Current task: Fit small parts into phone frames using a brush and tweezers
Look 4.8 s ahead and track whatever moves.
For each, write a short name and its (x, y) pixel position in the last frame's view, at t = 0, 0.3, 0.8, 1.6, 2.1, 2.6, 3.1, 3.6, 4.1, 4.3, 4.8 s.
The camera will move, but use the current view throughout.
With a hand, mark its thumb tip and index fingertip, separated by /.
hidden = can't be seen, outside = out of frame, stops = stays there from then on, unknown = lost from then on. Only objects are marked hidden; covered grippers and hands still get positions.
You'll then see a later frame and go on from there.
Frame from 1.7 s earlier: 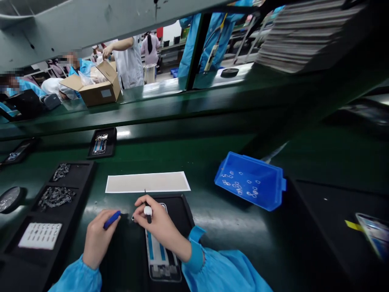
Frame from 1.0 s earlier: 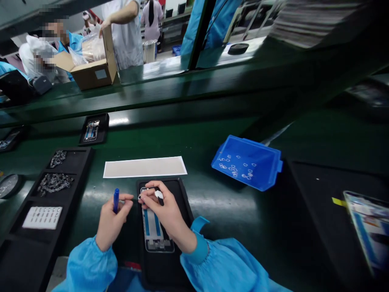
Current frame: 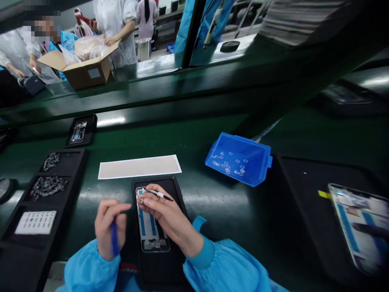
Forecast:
blue-handled brush: (114, 237) (91, 218) (104, 211) (108, 211) (114, 192) (120, 187) (128, 186) (135, 188) (139, 188) (141, 190) (145, 204)
black tweezers with white wrap: (159, 195) (157, 197) (160, 195) (166, 196) (175, 193) (241, 169) (163, 189) stops
small black square part: (140, 200) (139, 206) (142, 200) (144, 194) (148, 200) (148, 192) (149, 186) hidden hidden hidden hidden
left hand: (123, 209)/(128, 204) (98, 209)/(117, 214) (124, 202)/(128, 207) (129, 203)/(123, 202) (126, 193)/(116, 189) (135, 191)/(128, 184) (139, 188)/(139, 182) (146, 189)/(146, 185) (149, 188)/(151, 184) (151, 190)/(154, 185) (147, 197)/(154, 193)
right hand: (144, 199)/(147, 189) (142, 205)/(144, 193) (144, 199)/(145, 190) (145, 194)/(151, 187) (159, 190)/(163, 183) (223, 165)/(226, 161) (164, 191)/(153, 182) (164, 196)/(154, 185) stops

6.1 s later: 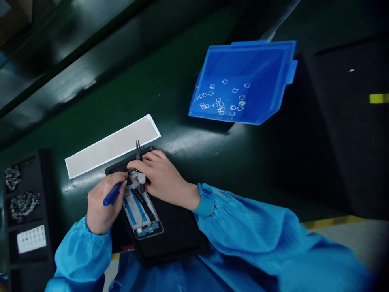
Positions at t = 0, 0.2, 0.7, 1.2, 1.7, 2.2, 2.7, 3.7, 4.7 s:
blue-handled brush: (114, 192) (106, 189) (100, 185) (122, 193) (96, 179) (131, 190) (125, 189) (133, 201) (134, 200)
black tweezers with white wrap: (140, 171) (140, 171) (140, 171) (140, 172) (139, 173) (145, 173) (160, 164) (149, 170) (145, 175)
left hand: (123, 182)/(125, 178) (122, 181)/(122, 178) (118, 179)/(116, 175) (126, 183)/(131, 178) (112, 176)/(110, 170) (118, 187)/(127, 175) (117, 185)/(124, 174) (120, 191)/(128, 184) (122, 190)/(129, 185)
right hand: (142, 175)/(128, 169) (142, 174)/(128, 169) (143, 175)/(128, 169) (143, 175)/(128, 169) (141, 174)/(127, 168) (140, 169)/(130, 172) (143, 163)/(135, 161) (132, 174)/(137, 175) (131, 178)/(135, 179)

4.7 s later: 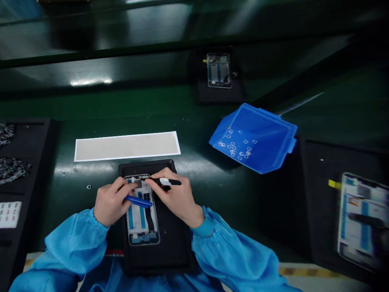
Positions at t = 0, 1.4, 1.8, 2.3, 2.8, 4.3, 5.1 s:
blue-handled brush: (138, 201) (59, 177) (72, 73) (190, 100) (161, 278) (106, 191) (121, 190)
black tweezers with white wrap: (164, 181) (256, 179) (191, 169) (195, 165) (203, 161) (167, 195) (174, 182)
black tray with phone frame: (150, 216) (129, 171) (105, 51) (31, 55) stops
black tray with yellow-tabbed phone frame: (219, 74) (219, 74) (219, 74) (200, 66) (196, 178) (157, 216) (157, 216)
small black square part: (89, 187) (89, 187) (89, 187) hidden hidden (128, 183) (148, 179)
left hand: (129, 188)/(136, 185) (93, 172)/(85, 145) (88, 77)/(80, 74) (185, 104)/(182, 95) (152, 234)/(150, 225) (130, 184)/(129, 181) (151, 180)/(145, 179)
right hand: (148, 180)/(151, 182) (242, 160)/(221, 149) (180, 160)/(169, 154) (186, 155)/(172, 150) (201, 151)/(187, 141) (144, 192)/(145, 178) (155, 183)/(152, 171)

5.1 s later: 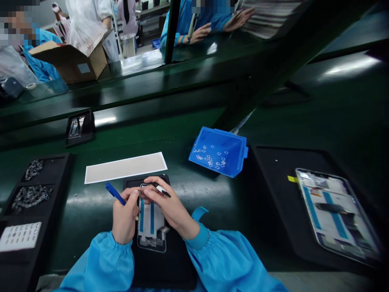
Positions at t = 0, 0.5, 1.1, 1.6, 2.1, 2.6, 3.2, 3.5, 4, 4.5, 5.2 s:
blue-handled brush: (120, 199) (123, 199) (93, 216) (102, 212) (112, 217) (122, 228) (110, 209) (113, 216) (113, 212) (120, 188) (119, 194)
black tweezers with white wrap: (159, 189) (158, 188) (158, 188) (155, 193) (162, 191) (162, 191) (164, 190) (162, 191) (163, 191) (220, 160) (159, 189)
left hand: (140, 188)/(140, 191) (142, 190)/(140, 192) (90, 210)/(117, 212) (106, 198)/(122, 208) (127, 202)/(128, 204) (135, 206)/(137, 209) (125, 198)/(121, 200) (130, 201)/(124, 204) (129, 201)/(123, 203) (124, 185)/(119, 183) (132, 193)/(125, 187)
right hand: (143, 189)/(143, 183) (143, 193)/(145, 184) (143, 194)/(143, 188) (140, 195)/(139, 192) (143, 191)/(150, 181) (145, 191)/(150, 181) (148, 190)/(153, 179) (146, 191)/(150, 180) (148, 191)/(152, 180) (210, 158)/(208, 150) (160, 190)/(150, 185)

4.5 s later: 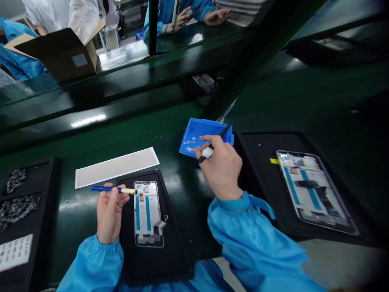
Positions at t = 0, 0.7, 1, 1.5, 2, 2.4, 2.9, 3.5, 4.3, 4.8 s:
blue-handled brush: (112, 190) (112, 197) (124, 192) (127, 191) (127, 191) (129, 191) (130, 195) (120, 188) (121, 185) (124, 188)
black tweezers with white wrap: (208, 150) (152, 186) stops
left hand: (116, 186)/(112, 185) (126, 193)/(118, 188) (133, 191)/(132, 184) (136, 190)/(138, 185) (136, 190)/(137, 184) (139, 190)/(140, 185) (141, 190)/(142, 187) (133, 190)/(130, 183) (134, 188)/(130, 182) (136, 189)/(134, 182)
right hand: (199, 149)/(197, 141) (154, 186)/(143, 183) (152, 189)/(141, 183) (150, 187)/(141, 182) (153, 188)/(141, 182) stops

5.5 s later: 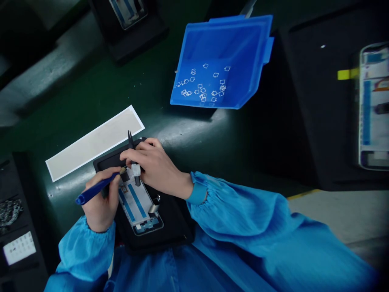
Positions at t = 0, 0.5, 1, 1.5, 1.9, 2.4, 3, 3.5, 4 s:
blue-handled brush: (99, 187) (98, 207) (99, 203) (101, 203) (103, 205) (101, 195) (97, 185) (89, 186) (92, 187)
left hand: (118, 176)/(116, 173) (119, 184)/(116, 188) (119, 183)/(116, 187) (118, 183)/(117, 189) (119, 183)/(120, 187) (119, 179)/(116, 178) (117, 177)/(114, 172) (112, 178)/(106, 174) (114, 179)/(111, 174)

